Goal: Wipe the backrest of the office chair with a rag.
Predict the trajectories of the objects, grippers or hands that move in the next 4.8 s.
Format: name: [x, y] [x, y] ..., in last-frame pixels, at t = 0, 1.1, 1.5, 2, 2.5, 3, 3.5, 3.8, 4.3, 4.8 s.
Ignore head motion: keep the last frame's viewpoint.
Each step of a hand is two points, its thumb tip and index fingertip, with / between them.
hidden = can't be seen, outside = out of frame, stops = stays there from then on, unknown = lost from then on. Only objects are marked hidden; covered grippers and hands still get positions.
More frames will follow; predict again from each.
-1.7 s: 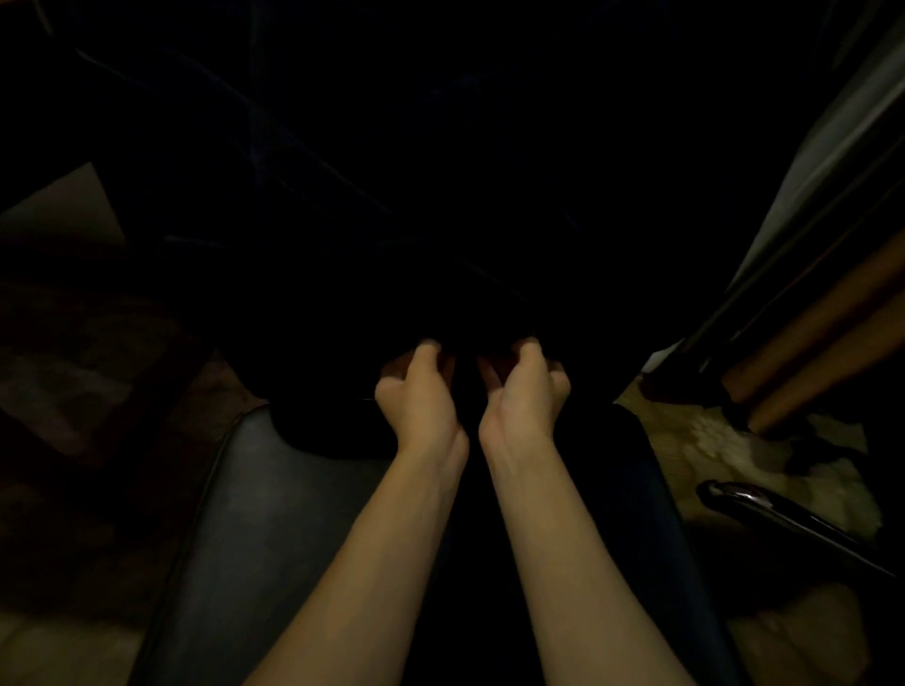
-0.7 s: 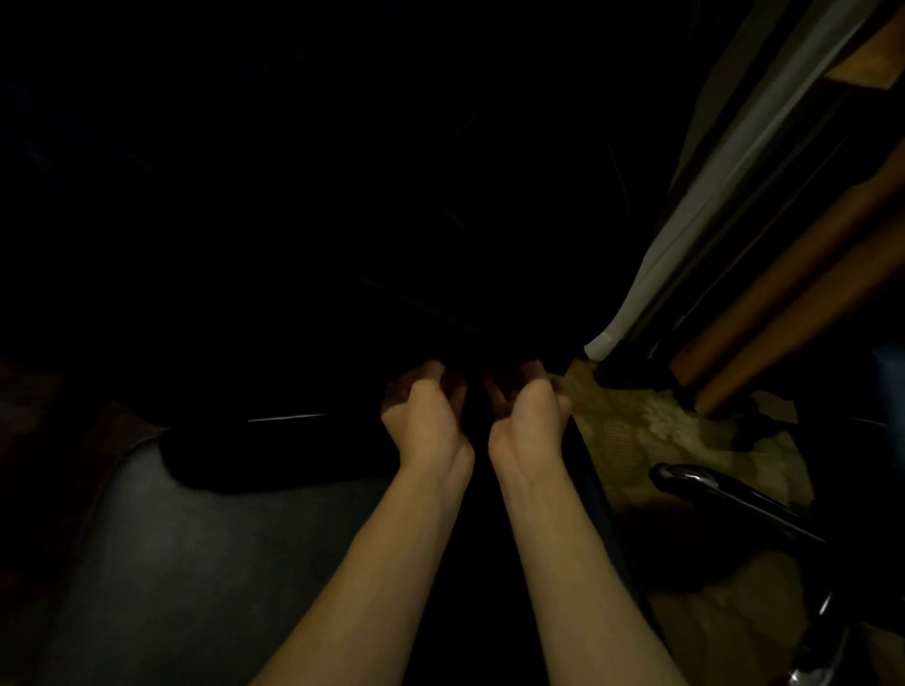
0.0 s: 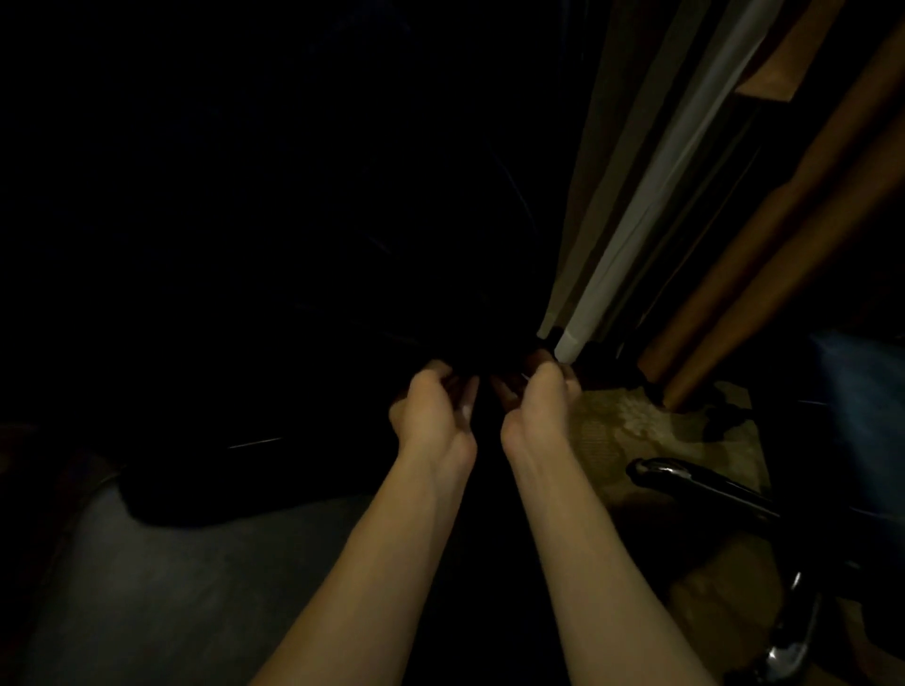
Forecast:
dark green rag: [488, 365] [482, 363] [479, 329] [387, 351] [129, 391] outside [280, 401] [434, 399] [360, 401] [65, 499]
left hand: [456, 368]/[455, 356] [455, 365]/[461, 351] [439, 342]/[434, 334] [345, 362]/[337, 352] [69, 409]/[59, 404] outside [239, 416]/[234, 398] [400, 394]/[400, 387] [321, 418]/[322, 396] [25, 521]/[16, 516]
right hand: [523, 358]/[540, 347] [510, 353]/[521, 348] [515, 331]/[526, 328] [419, 347]/[439, 335] [177, 379]/[189, 366] outside/[10, 420] [313, 393]/[328, 377] [457, 384]/[458, 380] [387, 382]/[399, 367] [110, 487]/[124, 466]

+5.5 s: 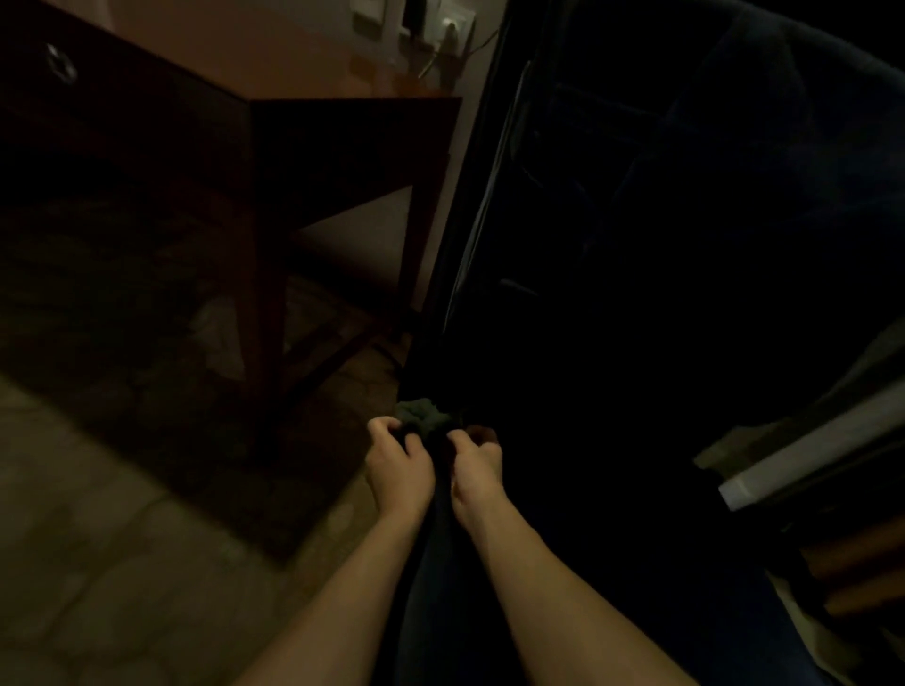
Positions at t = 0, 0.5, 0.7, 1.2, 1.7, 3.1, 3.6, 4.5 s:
dark green rag: [426, 421] [356, 515] [297, 542] [273, 553] [256, 570] [274, 559] [289, 527] hidden
black office chair: [615, 382] [554, 389] [547, 382] [542, 376] stops
left hand: [407, 435]/[399, 426] [313, 534]/[306, 526] [261, 555]/[254, 545] [257, 566]/[262, 532] [270, 567]/[275, 553] [271, 551]/[283, 519] [266, 516]/[285, 470] unknown
right hand: [451, 436]/[455, 427] [391, 514]/[394, 510] [320, 541]/[330, 521] [292, 549]/[336, 539] [298, 570]/[321, 556] [327, 532]/[334, 523] [317, 515]/[328, 504] outside

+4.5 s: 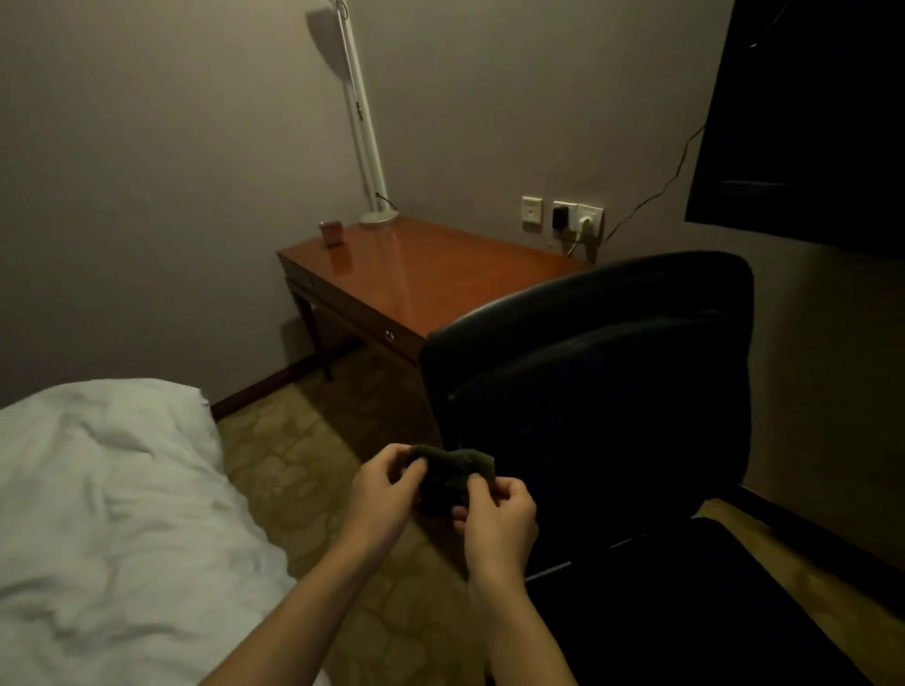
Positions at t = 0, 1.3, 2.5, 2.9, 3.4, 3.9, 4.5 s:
dark green rag: [450, 472] [444, 456] [444, 417] [445, 446] [455, 475] [473, 516] [475, 514]
left hand: [420, 458]/[431, 453] [433, 460]/[441, 433] [441, 414]/[438, 392] [448, 436]/[449, 417] [465, 473]/[462, 451] [479, 523]/[479, 498] [479, 506]/[483, 493]
right hand: [478, 474]/[479, 474] [451, 457]/[449, 464] [444, 423]/[452, 429] [452, 464]/[439, 473] [464, 498]/[470, 492] [482, 536]/[485, 532] [484, 534]/[478, 532]

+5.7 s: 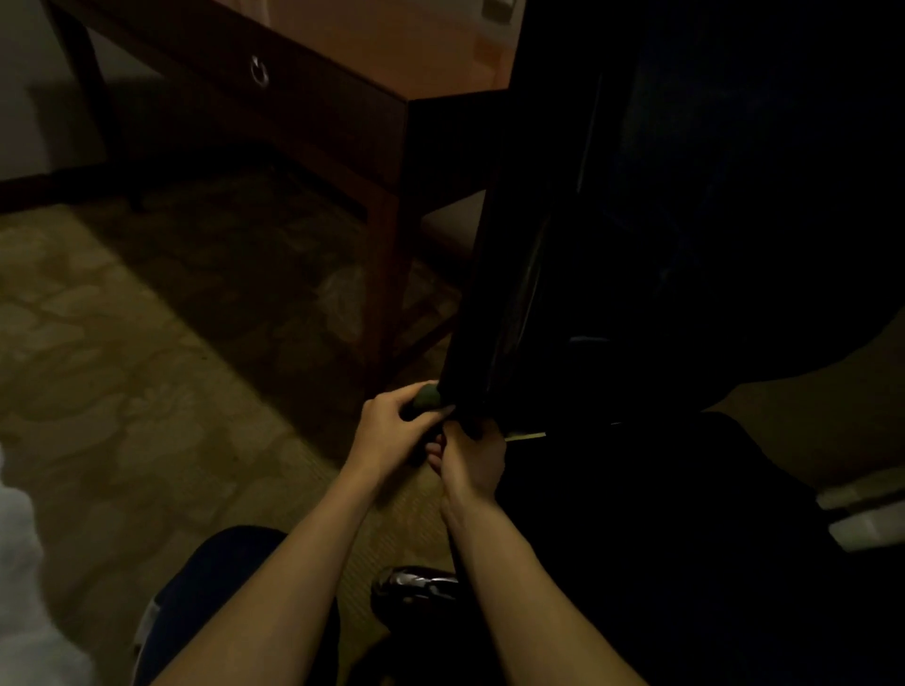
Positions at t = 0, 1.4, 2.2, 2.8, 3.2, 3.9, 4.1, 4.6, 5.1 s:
dark green rag: [438, 406] [451, 442] [512, 277] [527, 85] [499, 247] [498, 232] [501, 297] [505, 310] [484, 405]
black office chair: [665, 368] [665, 368] [665, 368] [643, 344] [642, 342] [645, 343] [645, 334] [646, 338] [652, 337]
left hand: [446, 410]/[442, 382] [437, 435]/[424, 437] [456, 249]/[448, 246] [519, 88]/[488, 31] [491, 273]/[494, 215] [485, 252]/[456, 299] [485, 298]/[458, 299] [495, 303]/[457, 318] [465, 400]/[434, 321]
right hand: [451, 420]/[455, 414] [463, 452]/[476, 421] [567, 310]/[626, 312] [536, 56]/outside [493, 232]/[586, 160] [497, 206]/[598, 150] [492, 286]/[584, 250] [490, 293]/[599, 237] [469, 402]/[579, 367]

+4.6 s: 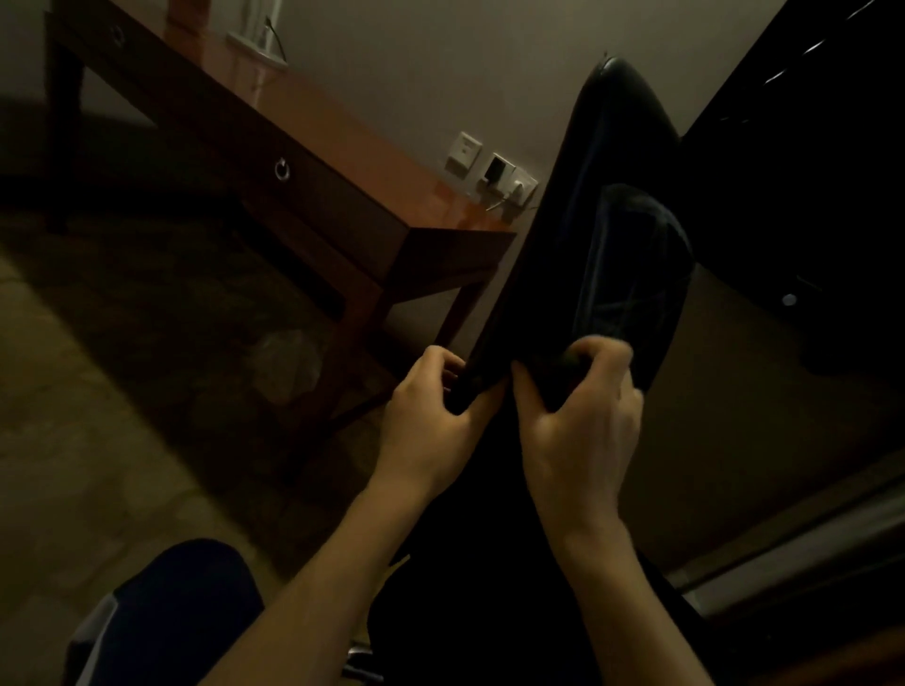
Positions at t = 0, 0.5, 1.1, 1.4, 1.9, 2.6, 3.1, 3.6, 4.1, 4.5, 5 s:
dark green rag: [515, 376] [491, 430] [489, 439] [474, 472] [455, 516] [443, 536] [486, 498] [582, 260] [508, 383] [468, 485] [423, 511]
black office chair: [552, 424] [555, 426] [550, 435] [550, 448] [555, 451] [553, 452] [556, 449] [565, 413] [561, 432] [563, 437] [554, 441]
left hand: [512, 372]/[475, 379] [483, 425]/[462, 379] [473, 433]/[445, 427] [462, 456]/[441, 425] [435, 499]/[419, 440] [419, 521]/[410, 458] [474, 486]/[432, 456] [559, 275]/[508, 304] [480, 418]/[468, 367] [470, 474]/[441, 398] [437, 488]/[421, 420]
right hand: [509, 366]/[570, 349] [481, 429]/[548, 411] [485, 436]/[537, 422] [471, 470]/[535, 467] [439, 518]/[492, 511] [421, 537]/[481, 525] [497, 495]/[536, 493] [581, 248]/[635, 232] [510, 381]/[566, 365] [464, 485]/[509, 471] [406, 499]/[454, 509]

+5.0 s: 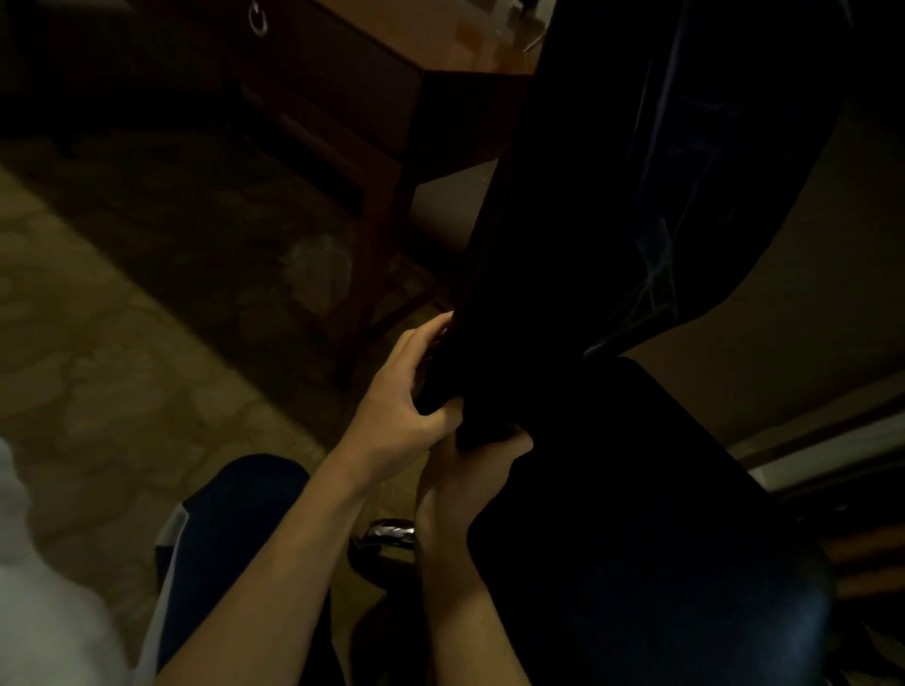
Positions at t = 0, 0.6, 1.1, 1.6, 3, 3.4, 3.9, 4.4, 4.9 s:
dark green rag: [470, 413] [516, 417] [631, 334] [658, 252] outside outside [766, 16] [799, 13] outside
black office chair: [622, 325] [646, 319] [677, 301] [677, 301] [764, 222] [753, 232] [828, 153] outside outside
left hand: [482, 389]/[457, 312] [532, 347]/[508, 301] [631, 332]/[636, 323] [649, 232]/[644, 258] outside outside [745, 8]/outside [778, 3]/outside [893, 18]/[882, 19]
right hand: [451, 401]/[505, 408] [484, 422]/[509, 409] [616, 339]/[656, 327] [686, 259]/[686, 244] outside outside [786, 11]/[796, 7] [817, 14]/[825, 19] outside

